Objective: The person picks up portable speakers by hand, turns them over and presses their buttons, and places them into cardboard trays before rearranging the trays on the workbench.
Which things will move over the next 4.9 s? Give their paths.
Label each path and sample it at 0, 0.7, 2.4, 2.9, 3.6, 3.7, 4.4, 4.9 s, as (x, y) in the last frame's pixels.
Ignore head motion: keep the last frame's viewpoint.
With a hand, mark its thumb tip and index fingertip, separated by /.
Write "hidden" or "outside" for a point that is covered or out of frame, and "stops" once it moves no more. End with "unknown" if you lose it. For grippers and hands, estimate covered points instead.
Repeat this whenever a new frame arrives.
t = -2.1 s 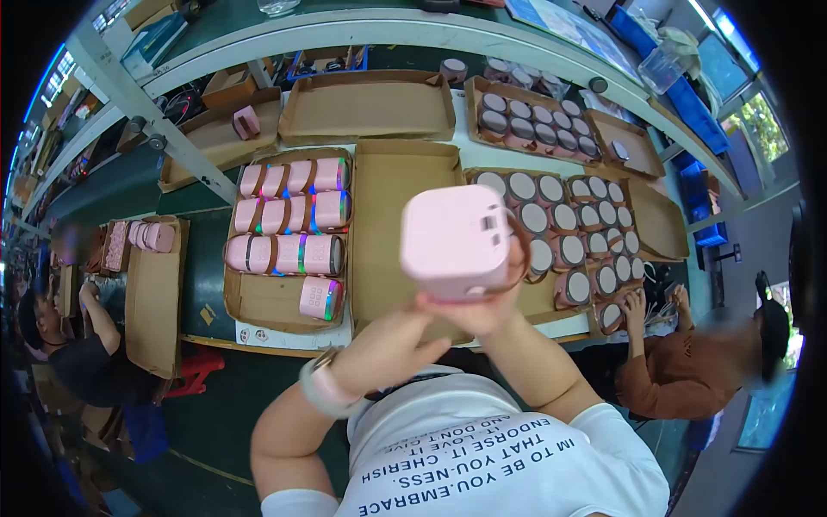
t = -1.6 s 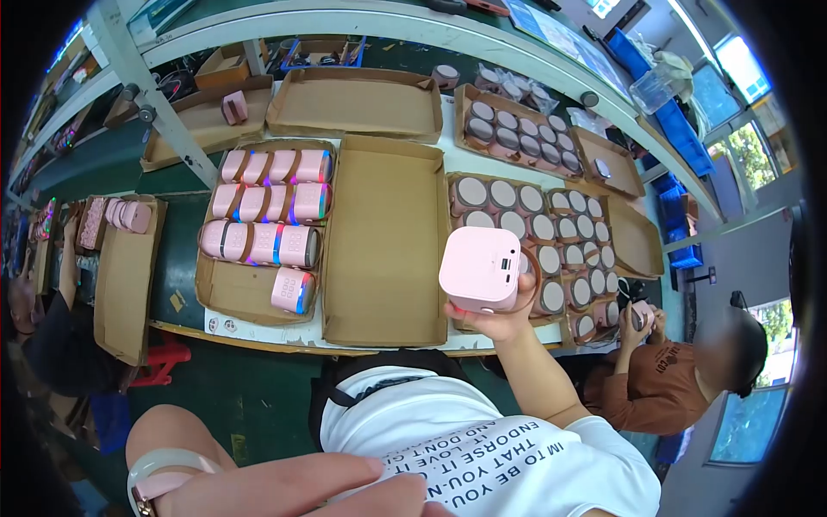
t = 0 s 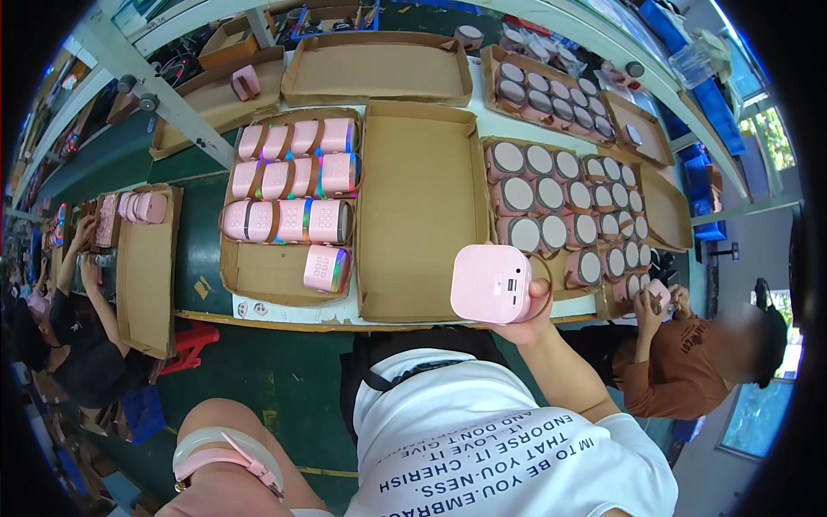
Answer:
pink portable speaker with brown strap: hidden (487, 280) (646, 254) (562, 268) (558, 275) (557, 275) (542, 269) (542, 269)

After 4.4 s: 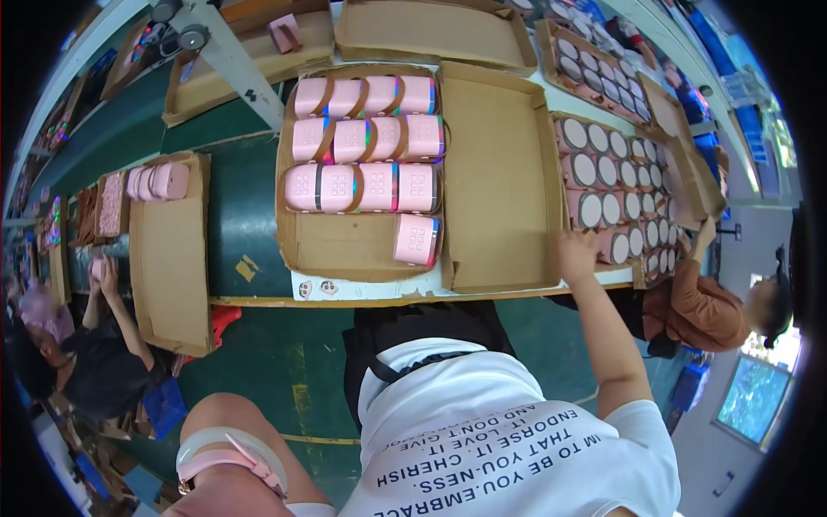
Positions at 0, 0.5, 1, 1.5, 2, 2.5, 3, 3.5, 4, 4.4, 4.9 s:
left hand: outside (325, 258)/(368, 222) (332, 235)/(361, 208) (352, 240)/(372, 228) (299, 219)/(300, 184) (300, 206)/(306, 183) (304, 203)/(307, 186) (303, 203)/(304, 188) (304, 203)/(307, 187) (324, 248)/(312, 200) (425, 261)/(428, 219)
right hand: (562, 252)/(561, 232) (436, 224)/(423, 197) (436, 210)/(426, 185) (437, 211)/(425, 185) (441, 210)/(423, 184) (435, 202)/(424, 186) (433, 198)/(426, 192) (438, 202)/(423, 188) (434, 199)/(424, 190) (442, 203)/(428, 185) (496, 280)/(489, 261)

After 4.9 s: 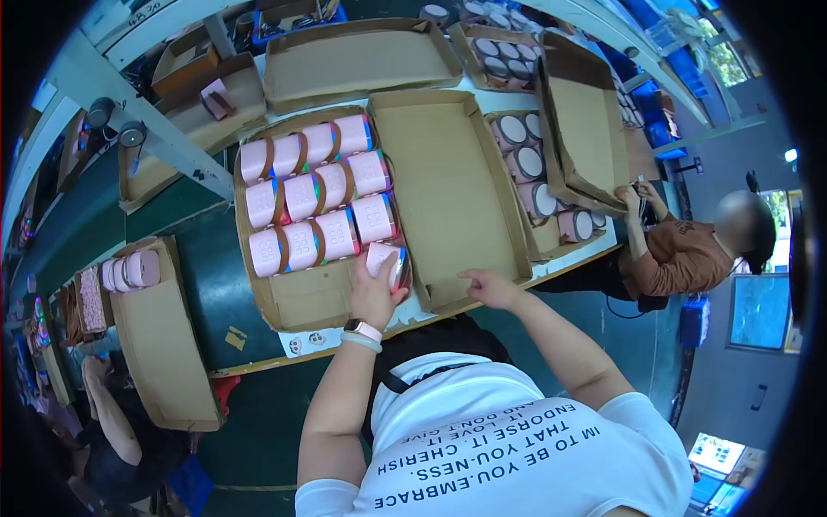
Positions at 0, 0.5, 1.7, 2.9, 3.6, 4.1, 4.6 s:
pink portable speaker with brown strap: (385, 264) (414, 291) (668, 164) (569, 219) (395, 115) stops
pink portable speaker with brown strap: (266, 252) (266, 252) (266, 252) (268, 269) (394, 274) (434, 244) (692, 167)
left hand: (398, 293)/(391, 254) (359, 289)/(410, 268) (425, 379)/(385, 370) (268, 279)/(240, 271) (389, 300)/(392, 267) (475, 270)/(456, 238) (346, 280)/(303, 252)
right hand: (469, 292)/(459, 276) (485, 297)/(481, 266) (675, 168)/(690, 156) (583, 216)/(573, 196) (400, 142)/(382, 110) (465, 225)/(426, 199) (674, 153)/(700, 145)

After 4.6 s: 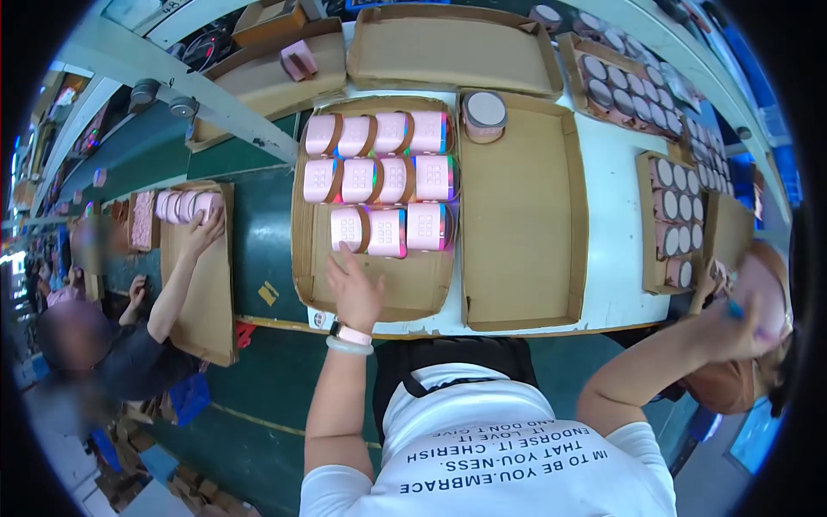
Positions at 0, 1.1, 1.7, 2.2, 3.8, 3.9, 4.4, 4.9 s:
pink portable speaker with brown strap: (760, 300) (510, 258) (513, 118) (527, 129) stops
pink portable speaker with brown strap: (348, 229) (395, 261) (385, 285) (495, 259) (772, 350) (768, 310) (543, 235) (561, 134)
pink portable speaker with brown strap: (385, 231) (385, 231) (385, 231) (385, 231) (387, 320) (401, 312) (401, 285) (423, 278)
left hand: (381, 279)/(345, 243) (362, 282)/(386, 258) (363, 312)/(370, 284) (486, 310)/(486, 265) (359, 311)/(409, 279) (376, 306)/(423, 275) (370, 296)/(395, 267) (392, 296)/(410, 270)
right hand: (748, 285)/(776, 286) (539, 273)/(551, 210) (507, 135)/(504, 99) (502, 275)/(499, 228) unknown

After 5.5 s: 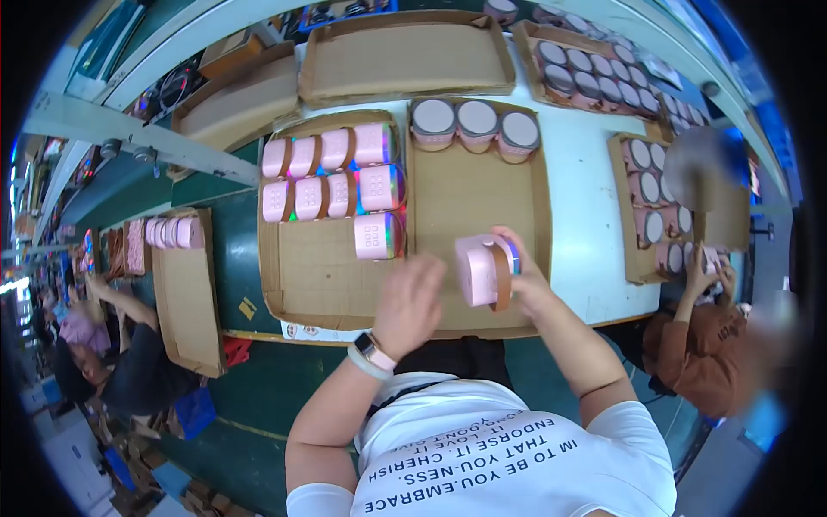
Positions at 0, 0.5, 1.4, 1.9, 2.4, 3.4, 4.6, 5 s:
pink portable speaker with brown strap: (487, 270) (524, 330) (723, 386) (512, 207) (441, 165) stops
pink portable speaker with brown strap: (377, 237) (371, 234) (317, 311) (335, 311) (321, 325) (384, 372) hidden (578, 292)
left hand: (432, 300)/(436, 264) (383, 260)/(373, 228) (281, 332)/(305, 288) (303, 329)/(327, 290) (284, 346)/(307, 311) (392, 392)/(356, 360) (348, 329)/(341, 293) (341, 323)/(333, 291)
right hand: (494, 284)/(489, 234) (512, 358)/(554, 324) (693, 451)/(747, 441) (505, 238)/(539, 175) (438, 179)/(426, 143) (395, 376)/(372, 311) unknown

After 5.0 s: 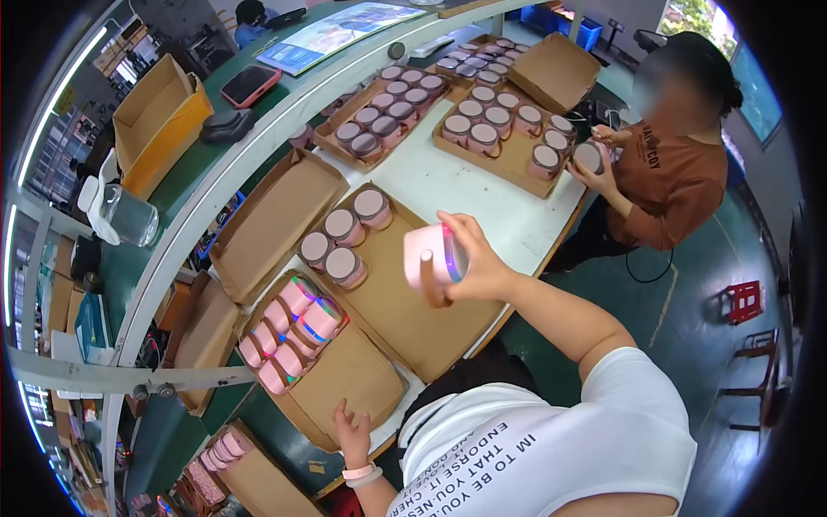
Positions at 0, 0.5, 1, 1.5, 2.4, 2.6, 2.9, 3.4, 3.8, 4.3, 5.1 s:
pink portable speaker with brown strap: (435, 257) (437, 292) (380, 252) (374, 247) stops
pink portable speaker with brown strap: (273, 376) (273, 376) (273, 376) (273, 376) (325, 370) (323, 362) (349, 354) (470, 275) (598, 170) (378, 299) (390, 233)
pink portable speaker with brown strap: (289, 361) (289, 361) (289, 361) (289, 361) (289, 361) (289, 361) (289, 361) (289, 361) (288, 362) (294, 371) (337, 382)
left hand: (365, 415)/(342, 399) (372, 412)/(355, 403) (380, 439)/(357, 434) (322, 394)/(284, 391) (306, 396)/(315, 373) (344, 382)/(307, 366) (390, 405)/(338, 387) (325, 366)/(286, 365) (286, 365)/(274, 361) (292, 394)/(298, 363) (334, 395)/(335, 389)
right hand: (445, 295)/(435, 227) (448, 302)/(417, 267) (389, 261)/(355, 242) (432, 309)/(412, 280) (396, 369)/(375, 339) (350, 379)/(332, 329) (362, 362)/(343, 309) (588, 186)/(603, 153) (605, 201)/(634, 140) (409, 299)/(367, 279) (402, 238)/(369, 226)

